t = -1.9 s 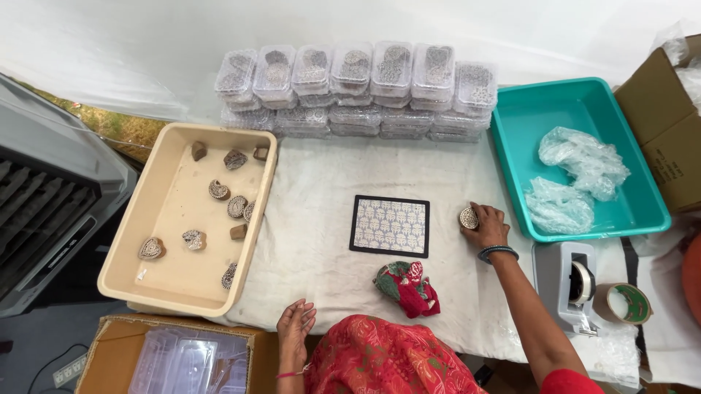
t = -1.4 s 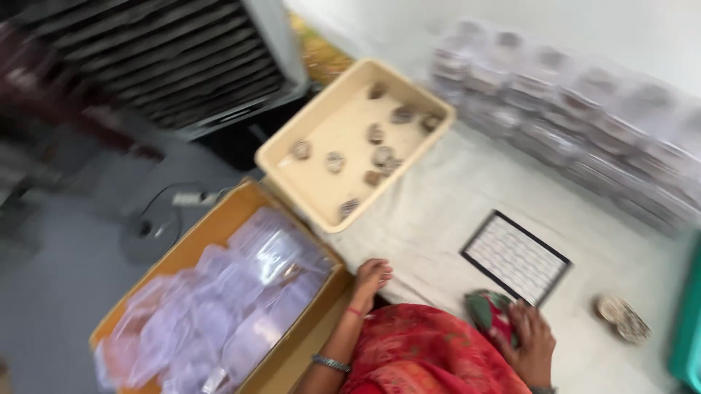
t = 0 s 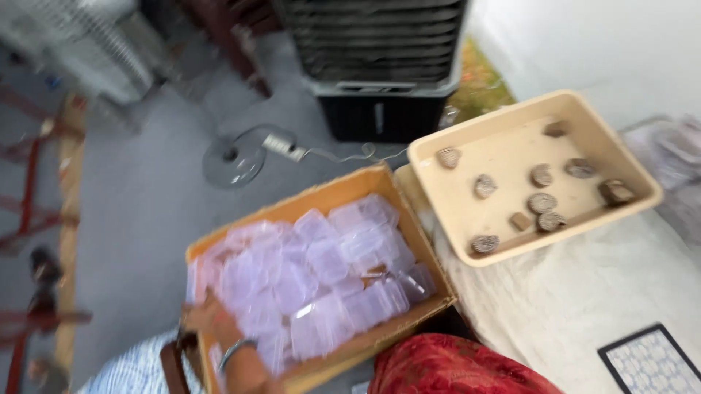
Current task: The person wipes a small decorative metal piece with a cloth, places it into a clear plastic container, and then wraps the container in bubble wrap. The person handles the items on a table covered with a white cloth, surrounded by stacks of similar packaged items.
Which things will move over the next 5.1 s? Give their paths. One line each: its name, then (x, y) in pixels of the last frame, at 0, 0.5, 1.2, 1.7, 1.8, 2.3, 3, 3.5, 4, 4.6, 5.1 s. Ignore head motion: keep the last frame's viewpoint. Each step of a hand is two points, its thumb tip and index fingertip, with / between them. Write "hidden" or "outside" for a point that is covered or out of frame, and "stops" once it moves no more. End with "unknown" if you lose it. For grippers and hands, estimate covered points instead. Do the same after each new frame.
red and green floral cloth: hidden outside outside outside (646, 388) (625, 387) (648, 370) (637, 361) outside (673, 386) outside
clear plastic hinged container: (210, 282) (304, 263) (549, 326) (636, 384) (637, 384) (660, 381) (697, 380) (667, 372) (648, 358) (689, 376) (677, 383)
left hand: (206, 278)/(170, 303) (272, 272)/(275, 256) (529, 277)/(534, 267) (626, 351)/(628, 347) (634, 362)/(634, 358) (651, 348)/(655, 347) (688, 335)/(690, 337) outside (674, 353)/(688, 318) (682, 390)/outside (699, 319)/(699, 312)

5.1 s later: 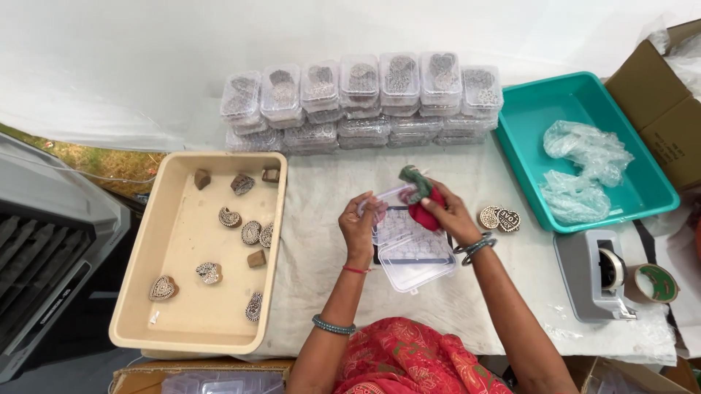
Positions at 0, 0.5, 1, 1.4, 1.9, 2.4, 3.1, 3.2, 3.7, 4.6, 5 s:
red and green floral cloth: (423, 199) (433, 215) (496, 213) (419, 238) (413, 278) (399, 254) (405, 276) (417, 273) (419, 231) (416, 259) (458, 257)
clear plastic hinged container: (407, 235) (416, 242) (403, 222) (438, 229) (413, 223) (416, 211) (409, 209) (399, 213) (399, 219) (404, 231) (407, 232)
left hand: (371, 200)/(370, 193) (382, 208)/(382, 213) (376, 214)/(376, 212) (410, 228)/(404, 222) (391, 225)/(386, 218) (392, 207)/(389, 208) (378, 201)/(374, 202) (371, 207)/(363, 200) (379, 210)/(368, 196) (371, 218)/(368, 210) (382, 221)/(363, 205)
right hand: (427, 199)/(425, 180) (432, 217)/(427, 205) (502, 205)/(508, 199) (420, 231)/(420, 215) (403, 251)/(408, 250) (400, 244)/(392, 223) (401, 259)/(398, 250) (420, 256)/(414, 247) (424, 237)/(420, 224) (427, 263)/(419, 251) (468, 240)/(469, 234)

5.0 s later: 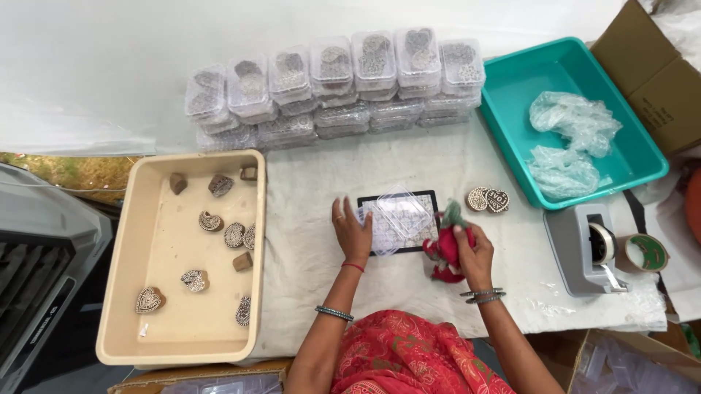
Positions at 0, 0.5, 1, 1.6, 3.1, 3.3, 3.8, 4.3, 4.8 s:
red and green floral cloth: (449, 245) (394, 207) (401, 196) (414, 214) (457, 229) (439, 239) (432, 221) (433, 230) (403, 222)
clear plastic hinged container: (396, 222) (375, 223) (379, 223) (382, 219) (389, 215) (389, 215) (391, 222) (387, 224) (382, 227)
left hand: (371, 213)/(351, 198) (391, 256)/(384, 226) (383, 255)/(382, 227) (379, 250)/(381, 228) (383, 252)/(385, 226) (385, 253)/(385, 224) (371, 228)/(363, 218) (369, 223)/(360, 211) (368, 224)/(367, 215)
right hand: (458, 228)/(459, 222) (403, 218)/(395, 203) (404, 209)/(399, 195) (420, 226)/(415, 220) (443, 228)/(439, 215) (434, 225)/(435, 217) (419, 221)/(422, 209) (427, 231)/(427, 215) (377, 218)/(378, 199)

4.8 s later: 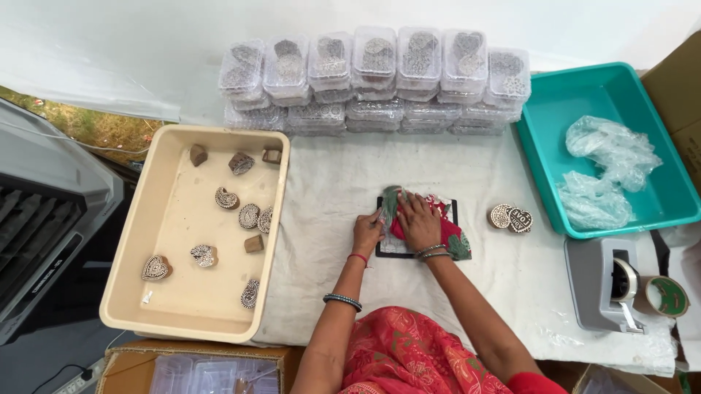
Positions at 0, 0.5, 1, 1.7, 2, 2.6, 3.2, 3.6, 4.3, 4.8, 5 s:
red and green floral cloth: (423, 221) (431, 221) (436, 224) (441, 232) (442, 226) (447, 220) (446, 218) (424, 237) (429, 212) (432, 221) (428, 244)
clear plastic hinged container: (396, 223) (396, 215) (395, 212) (402, 217) (405, 220) (425, 224) (442, 251) (453, 244) (404, 210) (405, 219) (394, 216)
left hand: (383, 219)/(382, 209) (382, 212)/(382, 205) (381, 216)/(379, 205) (381, 218)/(380, 209) (400, 242)/(391, 193) (418, 251)/(414, 200) (429, 267)/(446, 226) (440, 270)/(450, 215) (423, 241)/(392, 192) (390, 204)/(394, 201) (377, 205)/(380, 199)
right hand: (397, 213)/(399, 194) (418, 219)/(420, 201) (416, 214)/(421, 198) (448, 238)/(440, 221) (440, 223)/(442, 210) (455, 217)/(453, 205) (436, 212)/(418, 206) (432, 208)/(411, 209) (428, 215)/(435, 194) (439, 216)/(431, 203) (438, 233)/(432, 232)

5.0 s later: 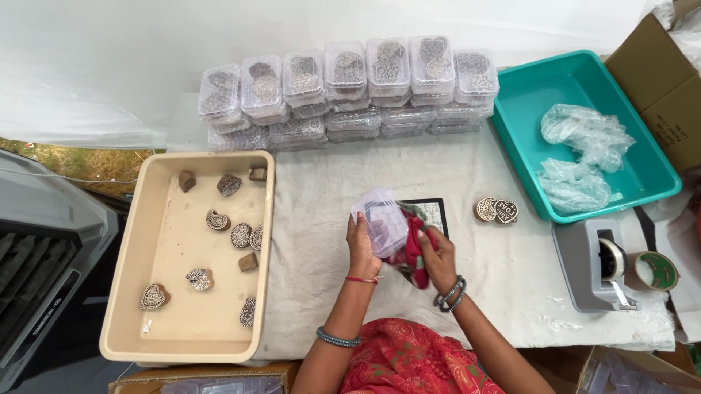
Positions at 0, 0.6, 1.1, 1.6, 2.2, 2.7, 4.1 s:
red and green floral cloth: (413, 246) (426, 216) (414, 229) (448, 278) (540, 272) stops
clear plastic hinged container: (380, 222) (402, 226) (401, 232) (382, 229) (400, 244) (396, 223) (398, 220)
left hand: (361, 213)/(364, 207) (386, 223)/(396, 217) (388, 221)/(396, 211) (375, 217)/(372, 218) (412, 224)/(403, 228) (392, 245)/(364, 205) (387, 245)/(375, 222)
right hand: (423, 234)/(418, 234) (429, 217)/(428, 204) (401, 231)/(397, 227) (445, 264)/(449, 257) (420, 264)/(411, 207) (402, 245)/(421, 199) (459, 223)/(468, 197)

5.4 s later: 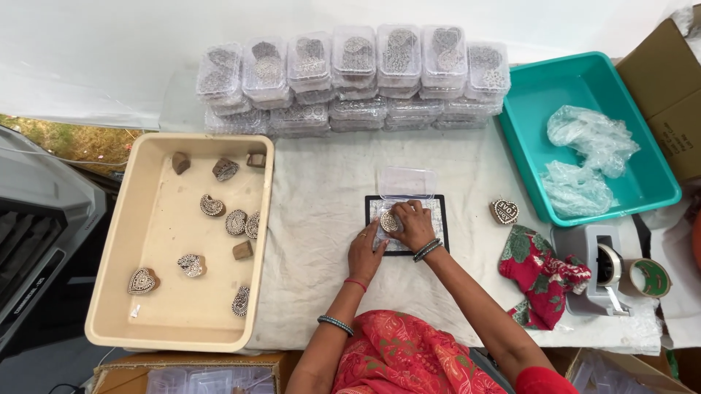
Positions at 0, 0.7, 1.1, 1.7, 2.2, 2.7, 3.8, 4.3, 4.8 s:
heart-shaped LOVE wooden block: (504, 211) (506, 209) (498, 209) (415, 218) stops
right hand: (388, 233)/(392, 210) (497, 222)/(522, 197) (486, 222)/(507, 192) (410, 232)/(420, 208) (408, 236)/(419, 214) (409, 237)/(419, 215) (413, 237)/(422, 215) (437, 182)/(442, 171) (425, 227)/(434, 204)

